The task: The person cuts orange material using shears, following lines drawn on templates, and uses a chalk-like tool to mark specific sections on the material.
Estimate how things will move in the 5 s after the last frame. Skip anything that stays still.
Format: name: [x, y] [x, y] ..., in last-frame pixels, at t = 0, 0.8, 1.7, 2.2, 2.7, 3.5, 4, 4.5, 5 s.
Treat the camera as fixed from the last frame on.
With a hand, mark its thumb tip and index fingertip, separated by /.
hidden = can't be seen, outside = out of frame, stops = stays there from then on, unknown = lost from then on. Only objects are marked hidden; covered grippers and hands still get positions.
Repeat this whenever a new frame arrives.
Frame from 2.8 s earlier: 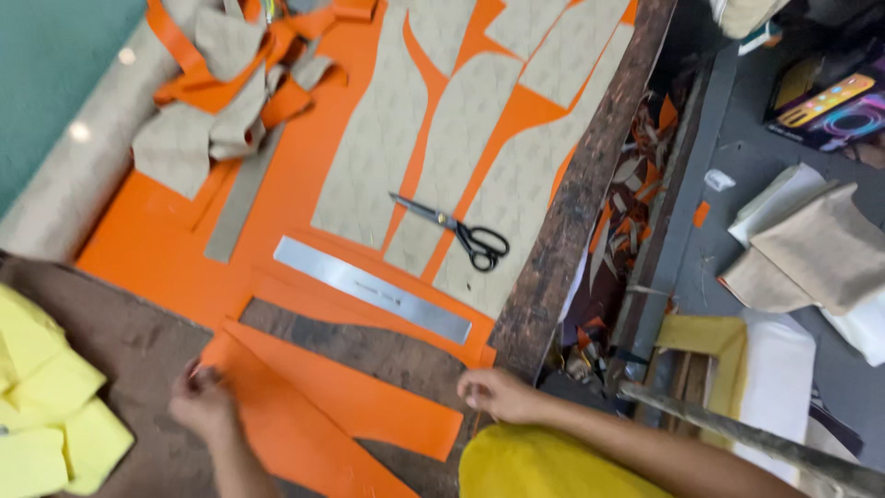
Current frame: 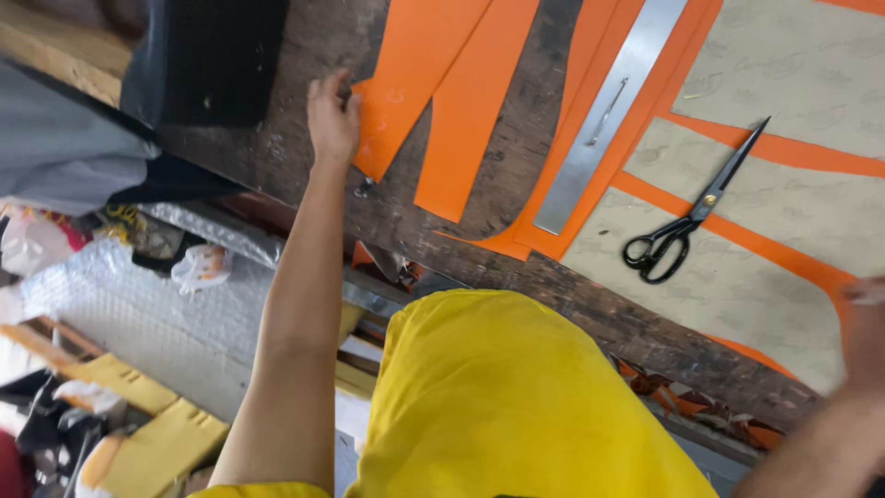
orange cut panel with rounded end: [415, 69] [417, 107] stops
orange tapered cut panel: [470, 111] [470, 111] [470, 111] [470, 111] [470, 111] [470, 111] [470, 111] [470, 111] [513, 136]
white chalk marking stick: hidden [495, 225] [525, 179] [505, 163] [514, 154] [509, 199] [499, 182] [509, 212] [513, 213]
left hand: [358, 104]/[351, 82] [331, 222]/[332, 203] [497, 202]/[527, 124] [487, 204]/[521, 120] [486, 203]/[519, 118] [494, 206]/[524, 122] [489, 209]/[522, 122] [490, 207]/[525, 123] [490, 165]/[536, 91]
right hand: [826, 294]/[849, 277] [496, 236]/[495, 222] [525, 188]/[531, 171] [509, 172]/[511, 160] [518, 171]/[515, 156] [504, 200]/[510, 186] [503, 192]/[503, 180] [509, 209]/[512, 204] [508, 213]/[513, 201]

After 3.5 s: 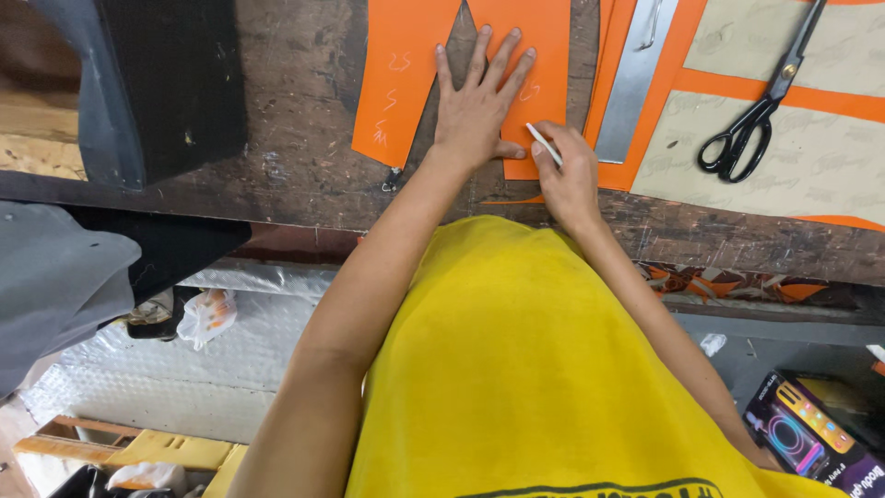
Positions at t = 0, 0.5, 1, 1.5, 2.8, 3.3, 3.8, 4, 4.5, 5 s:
white chalk marking stick: [542, 142] [527, 127] [545, 157] [553, 156] [546, 118] [555, 122] [555, 125] [551, 116] [539, 106] [536, 111]
left hand: [518, 156]/[529, 50] [512, 161]/[526, 50] [513, 159]/[531, 50] [498, 112]/[530, 8] [522, 143]/[560, 60] [525, 143]/[559, 61] [520, 122]/[556, 47] [518, 129]/[560, 53] stops
right hand: [536, 145]/[538, 127] [534, 137]/[530, 124] [545, 154]/[546, 147] [548, 158]/[548, 143] [550, 128]/[547, 114] [550, 125]/[552, 108] [548, 127]/[550, 112] [548, 123]/[549, 108] [543, 116]/[540, 100] [547, 122]/[540, 112]

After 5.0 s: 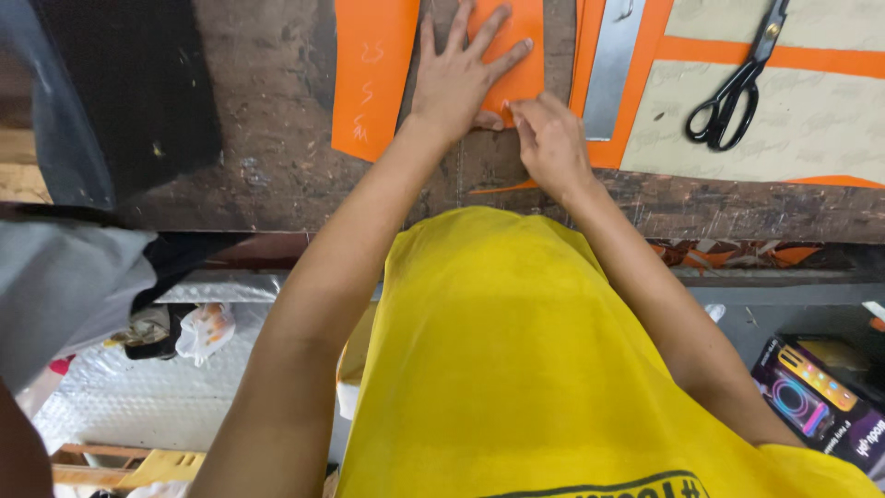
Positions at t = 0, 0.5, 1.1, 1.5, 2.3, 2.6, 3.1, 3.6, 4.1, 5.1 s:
orange cut panel with rounded end: [372, 72] [372, 72] [372, 72] [372, 72] [372, 72] [372, 72] [372, 72] [372, 72] outside outside
orange tapered cut panel: [512, 58] [512, 58] [503, 51] [513, 53] [539, 62] [542, 82] [544, 74] [547, 1] stops
white chalk marking stick: [509, 105] [511, 107] [514, 105] [530, 121] [552, 149] [547, 146] [527, 145] [607, 157] [610, 173] [619, 144]
left hand: [492, 127]/[527, 42] [489, 131]/[523, 45] [480, 136]/[522, 41] [481, 135]/[525, 40] [502, 147]/[533, 82] [501, 152]/[542, 70] [498, 149]/[545, 58] [496, 171]/[530, 95] outside outside
right hand: [520, 116]/[513, 106] [514, 117]/[510, 108] [514, 115]/[509, 109] [531, 118]/[525, 109] [540, 148]/[539, 132] [534, 147]/[534, 131] [525, 148]/[519, 136] [589, 154]/[590, 142] [593, 174]/[596, 160] [597, 147]/[598, 133]

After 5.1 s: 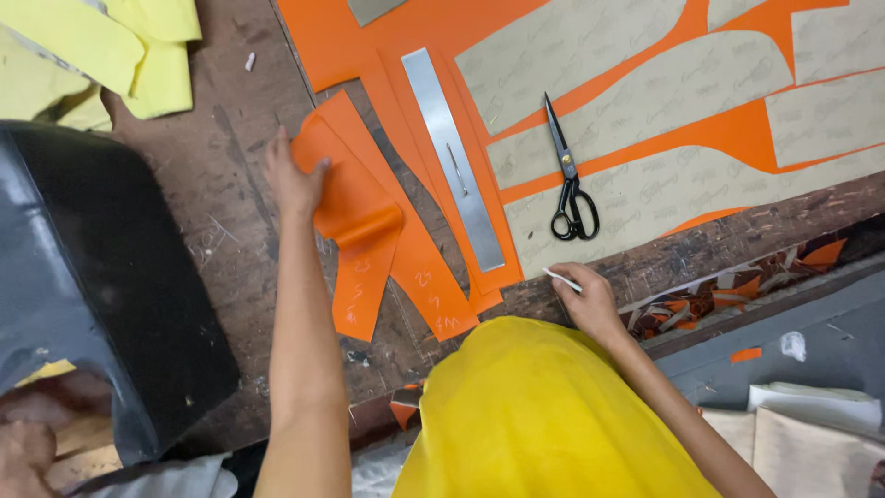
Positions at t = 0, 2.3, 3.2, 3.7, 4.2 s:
white chalk marking stick: [561, 279] [746, 95] [655, 99] [665, 113] [665, 113]
right hand: [556, 281]/[554, 269] [737, 115]/[733, 77] [664, 119]/[653, 83] [521, 235]/[511, 213] [505, 225]/[498, 204]

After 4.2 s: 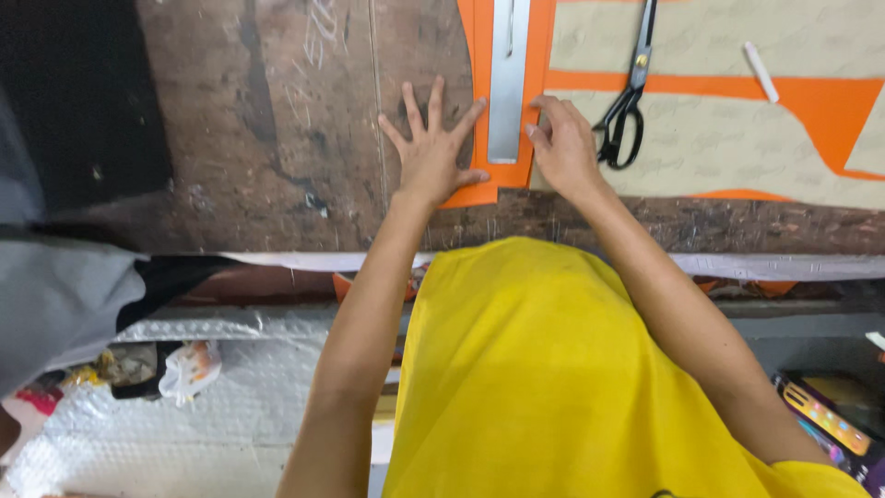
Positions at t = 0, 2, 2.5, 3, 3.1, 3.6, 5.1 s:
black-handled shears: [632, 91] [632, 91] [632, 91] [632, 91] [632, 91] [632, 91] [657, 102]
left hand: [487, 187]/[483, 105] [495, 166]/[494, 70] [496, 166]/[494, 67] [493, 177]/[491, 78] [489, 169]/[481, 76] outside [527, 147]/[531, 111]

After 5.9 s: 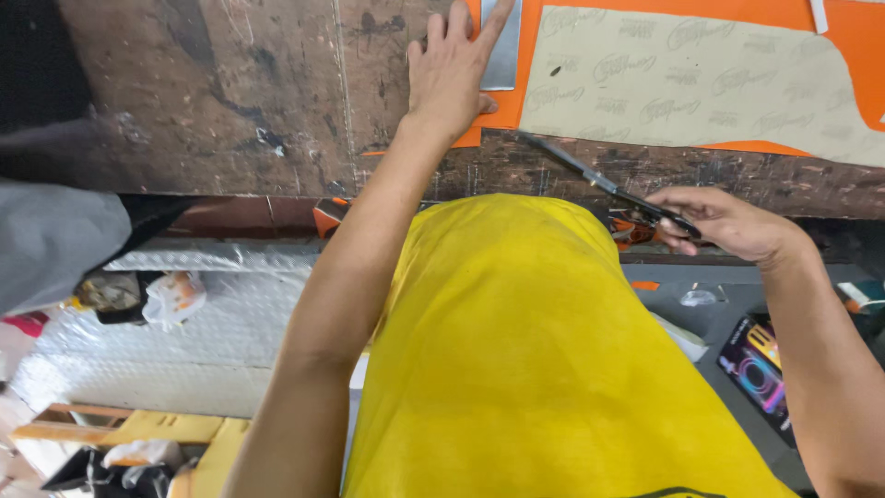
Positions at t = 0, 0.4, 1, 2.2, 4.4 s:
black-handled shears: [618, 191] [625, 168] [633, 89] outside outside
left hand: [484, 102]/outside [478, 99]/[510, 8] [444, 119]/[463, 6] outside outside
right hand: [671, 220]/[644, 210] [697, 195]/[655, 178] [676, 138]/[655, 114] outside outside

